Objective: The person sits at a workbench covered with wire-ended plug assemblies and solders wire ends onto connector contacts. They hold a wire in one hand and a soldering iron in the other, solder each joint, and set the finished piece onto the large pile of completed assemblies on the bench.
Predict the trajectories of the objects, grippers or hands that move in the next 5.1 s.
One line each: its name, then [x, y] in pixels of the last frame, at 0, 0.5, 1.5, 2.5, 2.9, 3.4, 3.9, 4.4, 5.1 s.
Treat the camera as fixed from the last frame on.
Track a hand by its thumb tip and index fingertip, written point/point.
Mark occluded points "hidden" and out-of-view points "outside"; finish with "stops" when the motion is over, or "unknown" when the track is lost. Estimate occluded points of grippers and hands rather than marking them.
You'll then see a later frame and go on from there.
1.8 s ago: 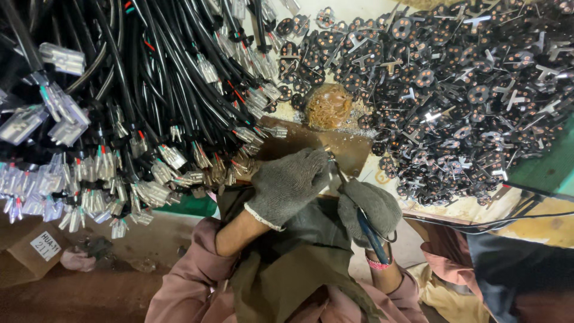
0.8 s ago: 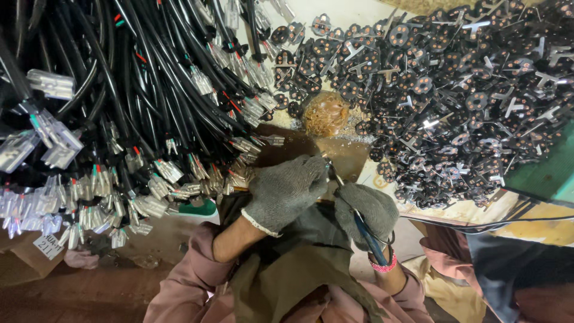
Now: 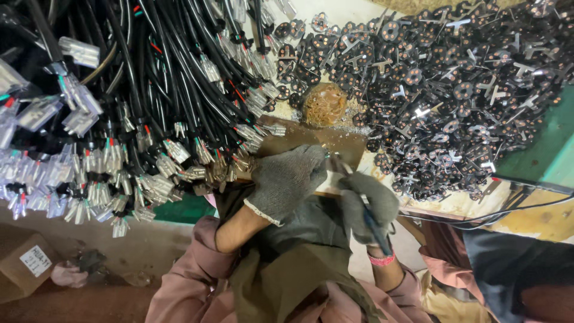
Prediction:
blue-handled soldering iron: [367, 211] [388, 236] [374, 200] [362, 203] [356, 206] [361, 194] [377, 212] [368, 205] [354, 199]
black cable with round contact disc: [324, 159] [317, 165] [313, 162] [311, 168] [303, 160] [305, 157] [286, 138] [287, 117] [323, 162]
left hand: [322, 168]/[318, 163] [315, 173]/[307, 171] [314, 171]/[309, 163] [310, 193]/[313, 181] [308, 181]/[306, 175] [311, 179]/[308, 172] [302, 163]/[299, 156] [304, 146]/[302, 140] [316, 174]/[317, 165]
right hand: [351, 189]/[355, 181] [347, 180]/[354, 175] [344, 174]/[367, 169] [323, 186]/[352, 170] [326, 189]/[351, 176] [330, 184]/[350, 164] [344, 179]/[356, 175] [341, 176]/[359, 172] [329, 176]/[349, 165]

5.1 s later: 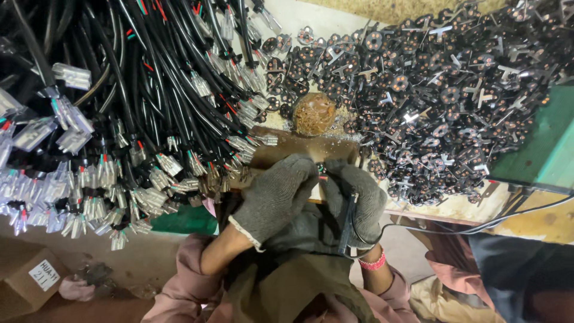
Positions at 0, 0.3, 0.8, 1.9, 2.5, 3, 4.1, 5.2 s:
blue-handled soldering iron: [351, 206] [350, 205] [352, 203] [349, 223] [354, 223] [351, 225] [352, 223] [362, 169]
black cable with round contact disc: [318, 170] [317, 174] [319, 171] [319, 171] [319, 170] [320, 171] [321, 170] [300, 166]
left hand: [312, 183]/[312, 174] [314, 192]/[318, 177] [314, 179]/[310, 170] [318, 183]/[315, 174] [318, 182]/[314, 172] [320, 184]/[316, 173] [323, 184]/[315, 178] [297, 173]/[290, 174]
right hand: [325, 184]/[343, 173] [321, 191]/[341, 173] [324, 187]/[342, 171] [329, 212]/[339, 197] [336, 210]/[345, 199] [331, 208]/[339, 199] [332, 208]/[342, 198] [351, 152]/[357, 142]

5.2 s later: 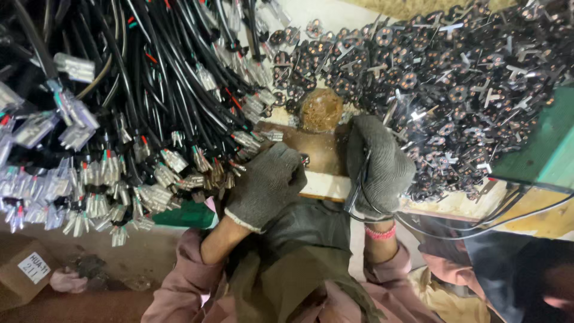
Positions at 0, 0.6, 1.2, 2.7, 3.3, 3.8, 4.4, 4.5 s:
blue-handled soldering iron: [365, 166] [362, 187] [370, 229] [378, 199] [414, 213] [363, 212] [360, 215] [364, 210]
black cable with red and green wire ends: hidden hidden hidden hidden [336, 201] [314, 178] [315, 183] [321, 188]
left hand: [300, 169]/[293, 170] [300, 169]/[293, 169] [309, 170]/[303, 166] [241, 46]/[238, 47] [296, 210]/[299, 198] [305, 183]/[307, 177] [308, 188]/[310, 178] [311, 197]/[313, 187]
right hand: [354, 149]/[362, 139] [341, 157]/[354, 149] [343, 184]/[352, 171] [369, 170]/[382, 167] [366, 182]/[377, 175] [349, 182]/[357, 172] [322, 196]/[352, 181] [320, 200]/[344, 179]

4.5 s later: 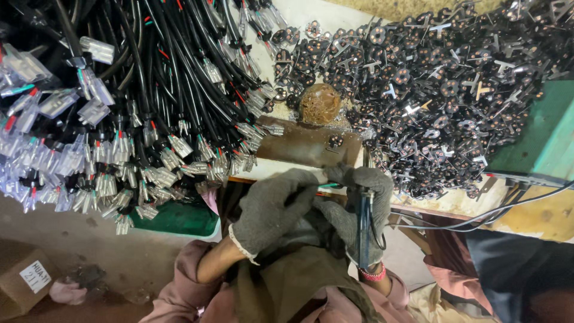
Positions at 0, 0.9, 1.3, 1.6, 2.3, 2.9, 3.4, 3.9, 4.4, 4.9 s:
blue-handled soldering iron: [365, 208] [379, 206] [376, 208] [374, 204] [342, 196] [354, 214] [347, 216] [349, 214] [353, 218] [349, 214]
black cable with red and green wire ends: [322, 186] [324, 193] [330, 188] [299, 170] [312, 164] [315, 164] stops
round black contact disc with metal tab: [335, 142] [335, 142] [335, 142] [335, 142] [318, 157] stops
left hand: [312, 194]/[313, 184] [319, 199]/[316, 191] [323, 195]/[322, 192] [314, 173]/[309, 166] [307, 170]/[302, 165] [310, 168]/[304, 166] [317, 173]/[316, 162] [314, 172]/[315, 163] [315, 177]/[315, 165] [316, 172]/[314, 168]
right hand: [321, 199]/[344, 178] [342, 196]/[367, 174] [340, 195]/[336, 191] [377, 200]/[371, 170] [316, 174]/[342, 160] [333, 203]/[340, 190] [327, 204]/[336, 190] [331, 201]/[339, 190] [336, 198]/[342, 188] [331, 200]/[338, 187]

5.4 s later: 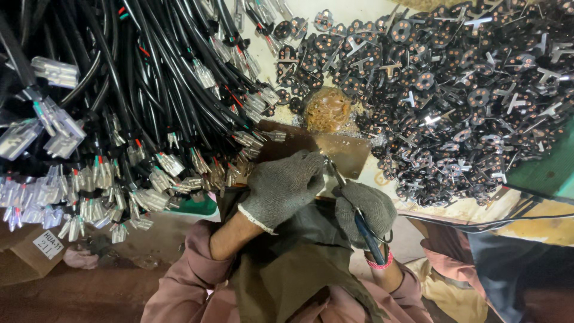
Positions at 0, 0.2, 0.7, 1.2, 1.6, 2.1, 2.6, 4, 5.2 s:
blue-handled soldering iron: [360, 217] [355, 218] [384, 207] [385, 234] [359, 219] [368, 204] [365, 206] [367, 210] [351, 205]
black cable with red and green wire ends: [321, 161] [321, 162] [321, 160] [320, 166] [319, 161] [315, 171] [311, 161] [291, 105] [322, 166]
round black contact disc with metal tab: [324, 156] [324, 156] [324, 156] [324, 163] [322, 157] [324, 162] [315, 152] [295, 90] [326, 162]
left hand: [322, 178]/[315, 174] [323, 177]/[314, 172] [316, 165]/[312, 165] [321, 174]/[317, 169] [321, 167]/[313, 161] [317, 183]/[313, 165] [311, 182]/[311, 172] [301, 127]/[297, 123] [319, 175]/[315, 162]
right hand: [339, 199]/[347, 190] [333, 203]/[343, 192] [381, 184]/[386, 174] [363, 185]/[371, 180] [333, 181]/[348, 179] [342, 195]/[357, 178] [353, 185]/[352, 171] [343, 181]/[360, 178] [325, 178]/[345, 163]

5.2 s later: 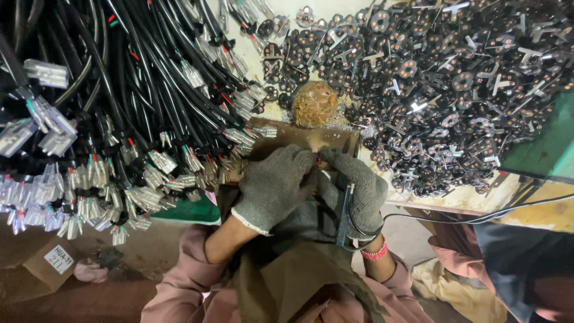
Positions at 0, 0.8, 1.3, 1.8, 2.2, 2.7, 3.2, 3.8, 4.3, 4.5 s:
blue-handled soldering iron: [347, 199] [349, 216] [352, 214] [353, 213] [348, 219] [358, 210] [353, 215] [356, 209] [384, 189] [372, 179]
black cable with red and green wire ends: [317, 162] [317, 163] [318, 162] [318, 160] [318, 162] [318, 161] [317, 163] [318, 159] [300, 153] [300, 152]
round black contact disc with metal tab: [320, 158] [319, 159] [320, 159] [320, 157] [319, 158] [319, 158] [319, 159] [321, 155] [302, 149] [302, 149]
left hand: [314, 172]/[310, 159] [315, 171]/[311, 162] [315, 172]/[314, 164] [314, 174]/[314, 162] [317, 175]/[312, 168] [314, 171]/[310, 166] [315, 179]/[313, 168] [316, 166]/[311, 163] [298, 159]/[292, 158] [298, 157]/[293, 157]
right hand: [321, 175]/[338, 158] [330, 203]/[337, 187] [333, 194]/[339, 184] [332, 195]/[338, 184] [330, 201]/[334, 189] [333, 195]/[340, 185] [331, 197]/[340, 186] [337, 191]/[342, 179] [358, 158]/[365, 152] [354, 147]/[359, 141]

